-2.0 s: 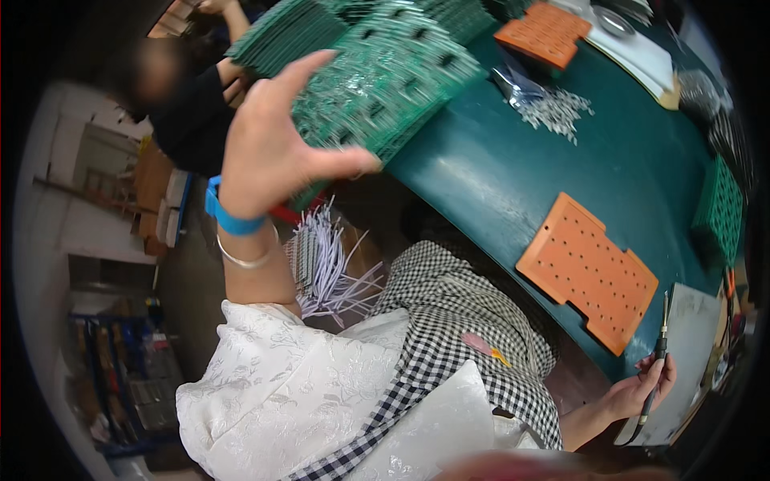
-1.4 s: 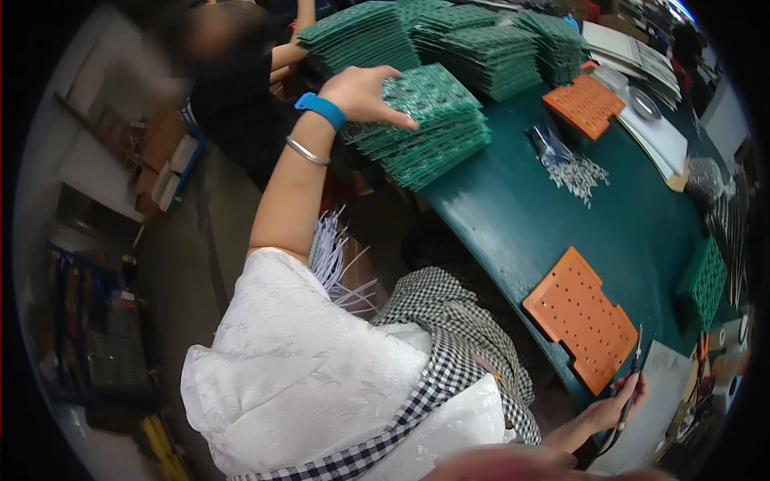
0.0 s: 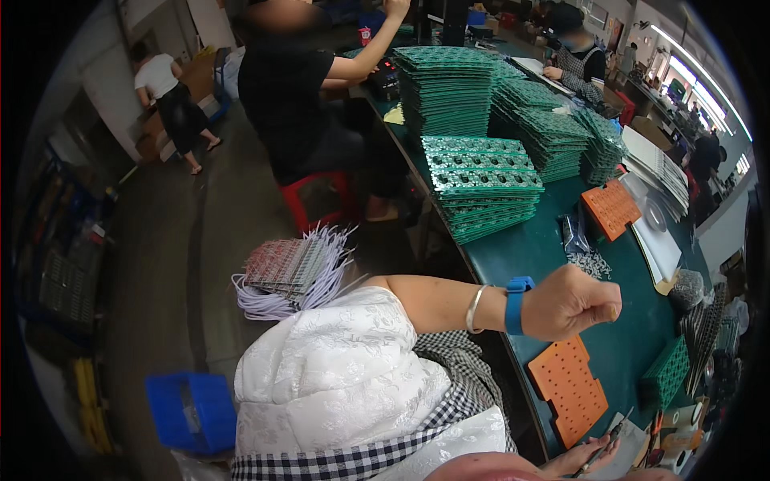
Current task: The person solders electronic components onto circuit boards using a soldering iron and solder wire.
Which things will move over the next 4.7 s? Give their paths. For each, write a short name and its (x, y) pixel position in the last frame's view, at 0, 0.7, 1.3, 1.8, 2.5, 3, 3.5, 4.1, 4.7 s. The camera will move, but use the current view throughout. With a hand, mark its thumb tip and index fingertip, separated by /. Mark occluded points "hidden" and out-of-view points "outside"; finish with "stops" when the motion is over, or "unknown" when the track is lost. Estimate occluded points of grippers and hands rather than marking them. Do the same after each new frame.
green circuit board panel: (673, 370) (673, 370) (673, 370) (673, 370) (669, 384) (592, 382) (572, 390) (568, 388) (564, 391)
soldering iron: (605, 444) (648, 450) (680, 451) (662, 424) (675, 433) (617, 453) (590, 455) (599, 445) (610, 411)
left hand: (614, 315)/(610, 313) (567, 345)/(561, 345) (544, 378)/(544, 367) (522, 392)/(533, 373) (530, 379)/(540, 368) (565, 320)/(567, 321) (533, 366)/(547, 356) (549, 336)/(560, 333) (563, 354)/(573, 344)
right hand: (608, 439)/(617, 437) (618, 444)/(633, 447) (683, 437)/(686, 435) (665, 410)/(667, 417) (679, 408)/(682, 414) (600, 435)/(606, 439) (574, 446)/(585, 447) (591, 431)/(605, 427) (594, 408)/(610, 395)

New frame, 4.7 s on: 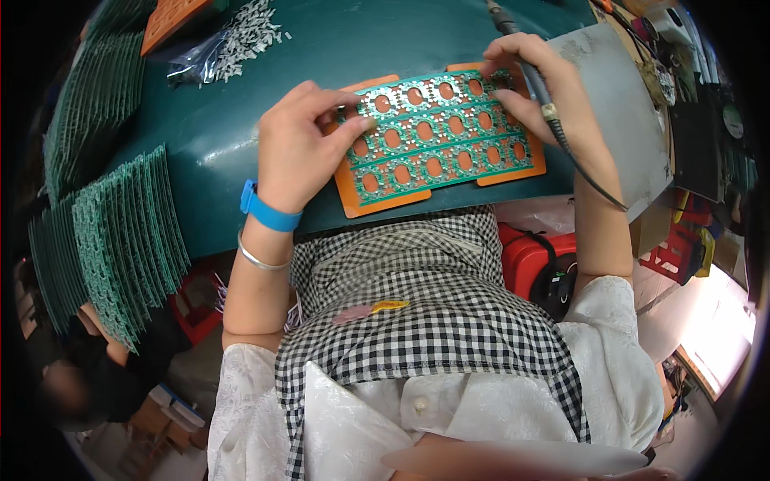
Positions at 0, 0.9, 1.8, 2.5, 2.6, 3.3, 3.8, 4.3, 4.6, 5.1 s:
green circuit board panel: (436, 135) (424, 146) (416, 135) (409, 135) (410, 135) (420, 134) (434, 134) (437, 136) (437, 133) (450, 133)
soldering iron: (529, 70) (446, 69) (450, 63) (454, 85) (453, 89) (485, 107) (568, 88) (533, 64) (578, 80) (644, 210)
left hand: (363, 124)/(353, 98) (380, 124)/(372, 98) (358, 126)/(346, 97) (370, 155)/(363, 122) (371, 156)/(363, 124) (377, 198)/(368, 167) (334, 140)/(330, 115) (346, 135)/(340, 106) (370, 116)/(369, 80) (435, 101)/(430, 87)
right hand: (502, 89)/(495, 56) (433, 109)/(418, 70) (435, 105)/(423, 69) (435, 121)/(422, 84) (435, 125)/(422, 89) (471, 165)/(458, 120) (520, 102)/(529, 57) (512, 91)/(505, 47) (553, 97)/(558, 61) (644, 179)/(668, 183)

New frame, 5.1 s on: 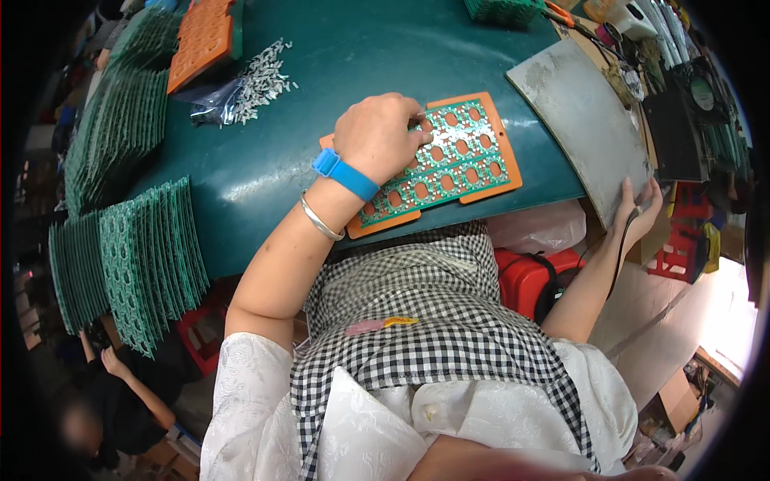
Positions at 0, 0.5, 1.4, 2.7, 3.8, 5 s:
green circuit board panel: (439, 162) (420, 163) stops
soldering iron: (634, 210) (662, 223) (559, 130) (638, 249) (435, 185) (447, 173)
gray metal plate: (584, 126) (602, 123) (421, 155) (600, 148) (585, 129) (585, 129)
thin solder wire: hidden hidden hidden (338, 127) (335, 160) (346, 158)
left hand: (424, 136)/(419, 124) (390, 101)/(389, 95) (322, 179)/(298, 149) (324, 151)/(338, 143) (326, 171)/(323, 165) (331, 168)/(328, 165)
right hand: (630, 180)/(654, 179) (655, 196)/(668, 197) (528, 129)/(535, 115) (636, 224)/(645, 232) (427, 191)/(425, 164) (449, 180)/(445, 154)

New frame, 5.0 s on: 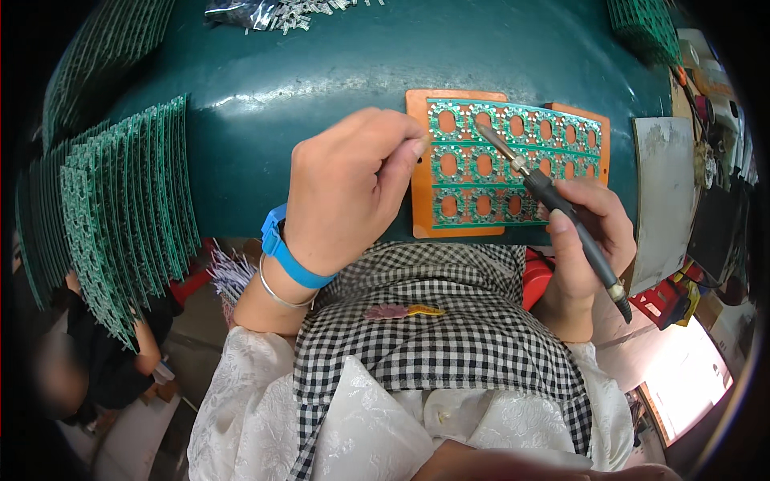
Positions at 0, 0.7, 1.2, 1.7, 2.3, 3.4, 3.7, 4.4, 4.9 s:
soldering iron: (556, 207) (538, 200) (560, 206) (546, 209) (570, 200) (578, 205) (571, 210) (574, 206) (594, 195)
thin solder wire: (440, 135) (447, 118) (460, 131) (468, 139) (486, 123) (499, 135) (500, 137) (499, 137) (519, 126)
left hand: (413, 139)/(412, 134) (429, 124)/(427, 116) (433, 140)/(433, 137) (447, 139)/(447, 134) (460, 130)/(460, 125) (478, 140)/(483, 131) (476, 144)/(481, 136) (477, 138)/(480, 132) (501, 129)/(502, 125)
right hand: (553, 215)/(563, 185) (530, 205)/(540, 174) (556, 216)/(568, 189) (542, 216)/(552, 189) (568, 206)/(577, 180) (574, 210)/(583, 186) (571, 214)/(581, 189) (574, 210)/(581, 185) (595, 199)/(602, 174)

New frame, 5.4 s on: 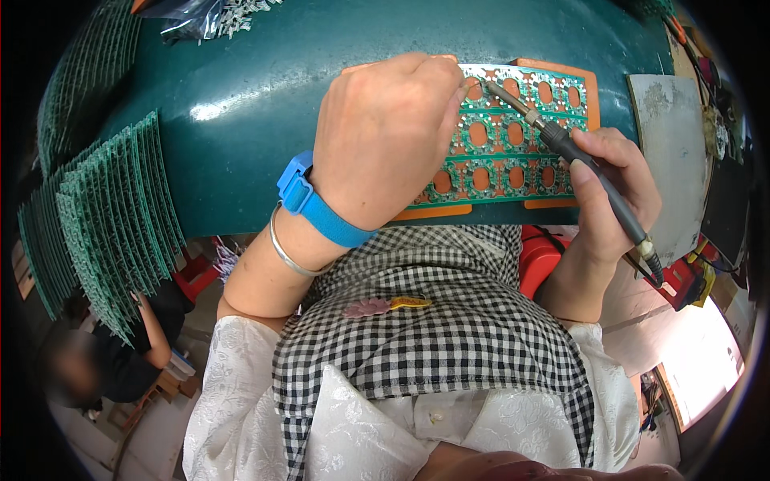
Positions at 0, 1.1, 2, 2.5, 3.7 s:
soldering iron: (577, 161) (607, 174) (596, 170) hidden (676, 230)
thin solder wire: (474, 84) (503, 104) (494, 93) hidden hidden
left hand: (453, 88)/(450, 85) (476, 106)/(477, 101) (473, 92)/(470, 87) (456, 123)/(435, 118) (638, 199)/(633, 188)
right hand: (578, 167)/(581, 135) (608, 184)/(614, 154) (594, 177)/(599, 145) (697, 176)/(700, 156) (664, 171)/(685, 169)

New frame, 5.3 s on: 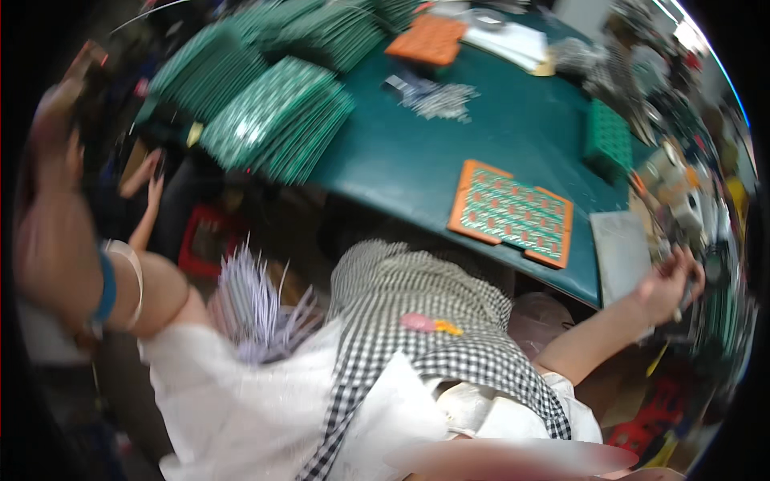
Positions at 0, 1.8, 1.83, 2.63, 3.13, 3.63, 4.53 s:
soldering iron: (686, 289) (660, 280) (654, 269) (571, 234) (597, 224) (583, 247) (575, 243)
thin solder wire: hidden hidden hidden (540, 238) (543, 178) (541, 198) (537, 195)
left hand: (74, 112)/(78, 97) (286, 208)/(318, 177) (311, 215)/(345, 184) (531, 241)/(531, 234) (533, 176)/(532, 171) (531, 193)/(529, 190) (528, 196)/(526, 193)
right hand: (688, 258)/(694, 266) (652, 265)/(664, 264) (642, 263)/(656, 261) (543, 243)/(559, 238) (588, 241)/(590, 228) (582, 246)/(588, 235) (570, 242)/(578, 229)

